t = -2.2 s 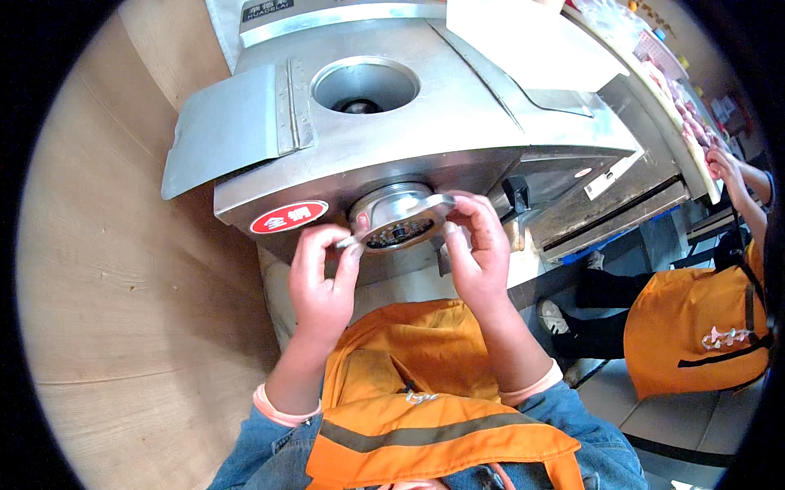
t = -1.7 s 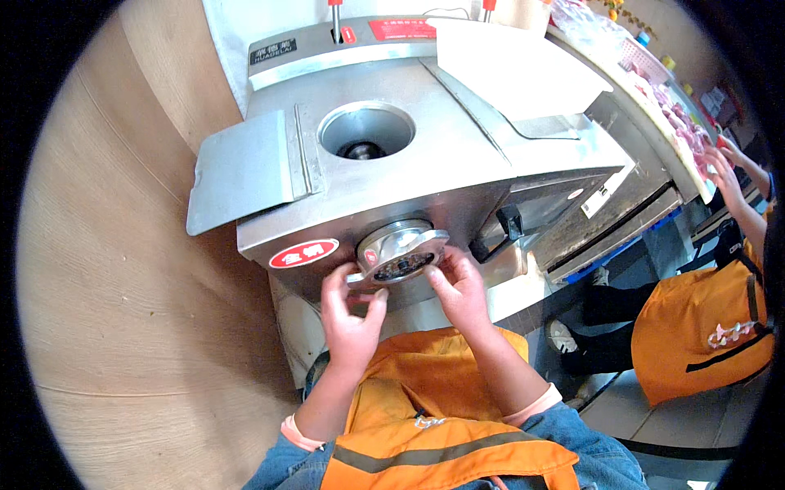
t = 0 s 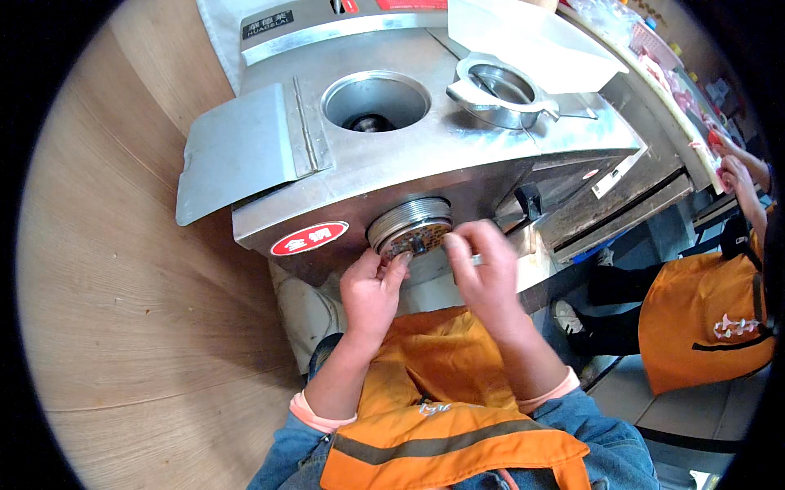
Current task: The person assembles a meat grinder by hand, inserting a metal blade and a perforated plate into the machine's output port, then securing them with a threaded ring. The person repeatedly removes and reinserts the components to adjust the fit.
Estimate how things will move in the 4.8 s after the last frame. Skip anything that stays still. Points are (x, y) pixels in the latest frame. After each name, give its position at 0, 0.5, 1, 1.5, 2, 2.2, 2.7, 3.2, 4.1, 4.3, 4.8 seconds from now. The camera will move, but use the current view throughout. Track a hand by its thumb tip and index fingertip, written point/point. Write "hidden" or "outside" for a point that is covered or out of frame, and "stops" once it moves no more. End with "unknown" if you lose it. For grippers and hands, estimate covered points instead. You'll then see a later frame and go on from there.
round perforated metal plate: (415, 240) (411, 244) (413, 241) (413, 241) (412, 239) (413, 241) (422, 267) (293, 351) (272, 104) (274, 100) (270, 88)
left hand: (399, 256)/(397, 259) (400, 258)/(378, 266) (387, 270)/(395, 258) (393, 298)/(392, 260) (397, 300)/(378, 252) (412, 312)/(385, 255) (405, 284)/(394, 268) (234, 321)/(249, 317) (239, 141)/(212, 110) (237, 131)/(213, 108) (234, 119)/(211, 96)
right hand: (446, 236)/(459, 234) (431, 241)/(432, 252) (452, 245)/(457, 219) (444, 258)/(457, 224) (427, 269)/(448, 227) (427, 278)/(444, 230) (442, 268)/(440, 253) (416, 258)/(396, 273) (413, 250)/(409, 270) (414, 245)/(417, 261) (423, 233)/(404, 251)

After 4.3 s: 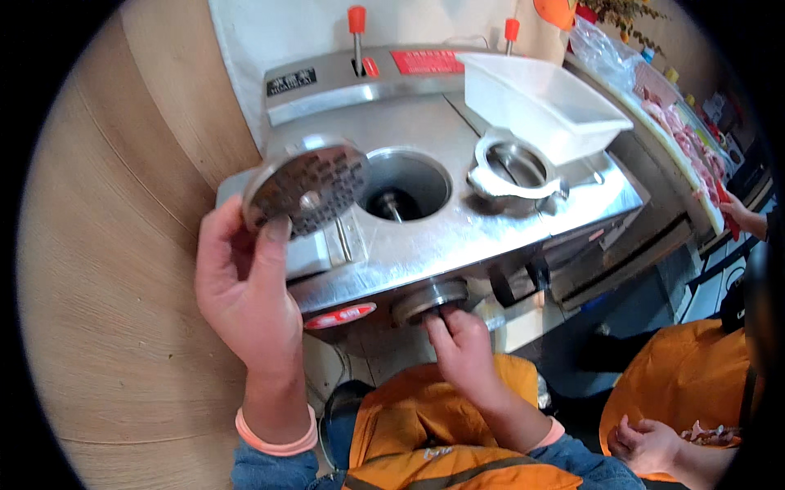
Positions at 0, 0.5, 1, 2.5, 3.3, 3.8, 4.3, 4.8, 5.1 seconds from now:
round perforated metal plate: (308, 190) (307, 192) (321, 318) (439, 333) (436, 312) stops
left hand: (274, 221)/(250, 194) (272, 210)/(247, 181) (282, 320)/(252, 282) (410, 344)/(409, 333) (398, 326)/(388, 325) (401, 326)/(389, 329) (407, 327)/(386, 321) (408, 320)/(386, 320) (408, 319)/(386, 317)
right hand: (431, 315)/(433, 328) (440, 304)/(422, 320) (461, 319)/(438, 339) (457, 331)/(455, 322) (454, 303)/(471, 298) (448, 304)/(468, 302) (449, 301)/(469, 300) (456, 316)/(464, 309) (517, 253)/(528, 232)

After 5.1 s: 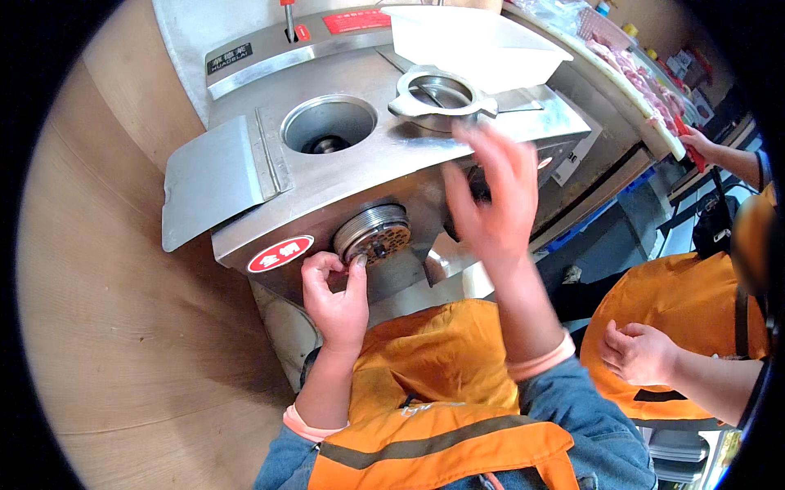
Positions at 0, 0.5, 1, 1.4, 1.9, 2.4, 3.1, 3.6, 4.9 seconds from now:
threaded metal locking ring with lugs: (440, 98) (502, 284) (393, 250) (387, 246) (376, 238) (376, 242) (374, 243) (361, 236) (354, 250)
round perforated metal plate: (378, 243) (377, 246) (363, 249) (367, 251) (374, 255) stops
left hand: (357, 261)/(335, 260) (357, 263)/(334, 265) (356, 260)/(335, 261) (346, 266)/(333, 263) (354, 270)/(335, 256) (351, 271)/(335, 260) (351, 272)/(332, 267) (416, 243)/(418, 217) (269, 283)/(260, 256)
right hand: (449, 171)/(454, 147) (426, 291)/(440, 294) (372, 298)/(379, 279) (362, 296)/(368, 275) (365, 280)/(368, 270) (393, 263)/(418, 240) (403, 252)/(414, 243) (367, 271)/(361, 255) (392, 265)/(365, 236)

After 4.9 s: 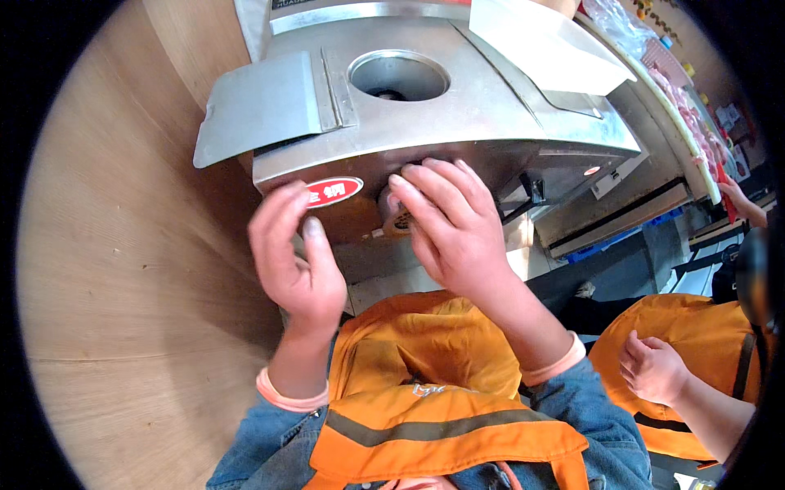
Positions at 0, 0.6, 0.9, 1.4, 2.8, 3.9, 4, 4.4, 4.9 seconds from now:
threaded metal locking ring with lugs: (405, 206) (423, 205) (428, 205) (428, 207) (431, 201) (413, 208) (414, 209) (441, 204) (434, 203)
left hand: (310, 219)/(310, 186) (312, 163)/(313, 137) (310, 166)/(313, 137) (320, 222)/(305, 186) (399, 197)/(400, 193) (371, 259)/(380, 234) (364, 264)/(374, 236) (412, 208)/(425, 188) (399, 224)/(408, 182)
right hand: (437, 230)/(420, 193) (460, 232)/(466, 195) (446, 261)/(448, 235) (456, 215)/(451, 212) (453, 200)/(465, 192) (454, 210)/(401, 207) (463, 209)/(413, 206) (455, 211)/(403, 208) (470, 211)/(419, 203)

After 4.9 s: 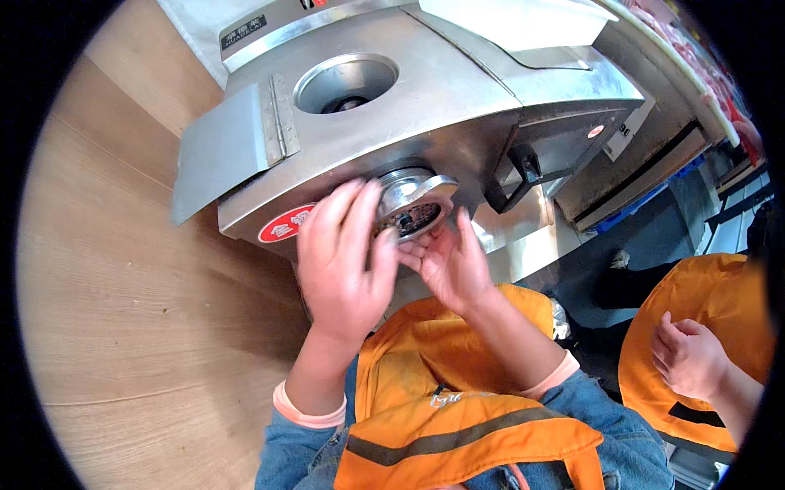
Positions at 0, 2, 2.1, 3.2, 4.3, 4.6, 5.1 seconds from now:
threaded metal locking ring with lugs: (410, 208) (483, 51) stops
round perforated metal plate: (412, 219) (411, 224) (412, 227) (196, 144) (213, 144) (214, 138) (217, 137)
left hand: (376, 239)/(370, 194) (374, 230)/(426, 214) (374, 232)/(427, 214) (243, 161)/(190, 93) (264, 158)/(216, 86) (260, 154)/(217, 83) (262, 135)/(219, 79)
right hand: (463, 205)/(408, 207) (533, 127)/(531, 113) (519, 153)/(513, 140) (413, 219)/(401, 237) (412, 219)/(407, 239) (410, 217)/(403, 239) (419, 209)/(408, 225)

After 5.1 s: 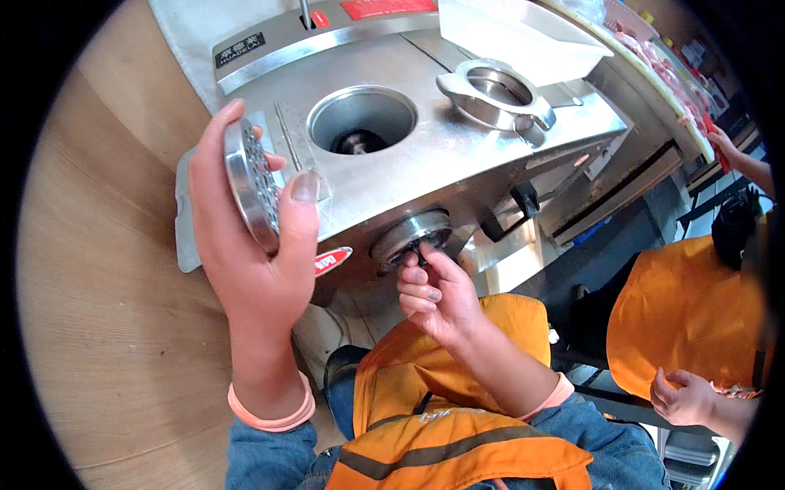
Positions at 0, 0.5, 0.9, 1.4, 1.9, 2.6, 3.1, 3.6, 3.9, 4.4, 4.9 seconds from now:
round perforated metal plate: (253, 185) (249, 181) (251, 184) (250, 198) (264, 206) (261, 200) (271, 194) (266, 194) (276, 205) stops
cross-shaped metal blade: (417, 250) (432, 279) (431, 268) (429, 268) (429, 275) (426, 257) (423, 257) (470, 129) (459, 121) stops
metal grinder auger: (417, 249) (426, 262) (426, 252) (422, 253) (421, 257) (421, 249) (416, 255) (416, 255) (419, 259) (420, 255) (420, 253)
left hand: (295, 180)/(245, 110) (273, 171)/(243, 104) (274, 174)/(242, 111) (286, 205)/(239, 127) (317, 219)/(245, 133) (284, 214)/(254, 119) (296, 203)/(268, 107) (296, 200)/(267, 112) (309, 221)/(271, 119) (326, 225)/(263, 126) (337, 216)/(265, 126)
right hand: (426, 245)/(418, 262) (437, 286)/(427, 307) (442, 274)/(429, 296) (436, 275)/(419, 294) (436, 282)/(423, 301) (439, 265)/(416, 295) (440, 264)/(438, 251) (504, 115)/(509, 106) (438, 275)/(428, 265) (420, 261)/(407, 281) (425, 259)/(411, 280)

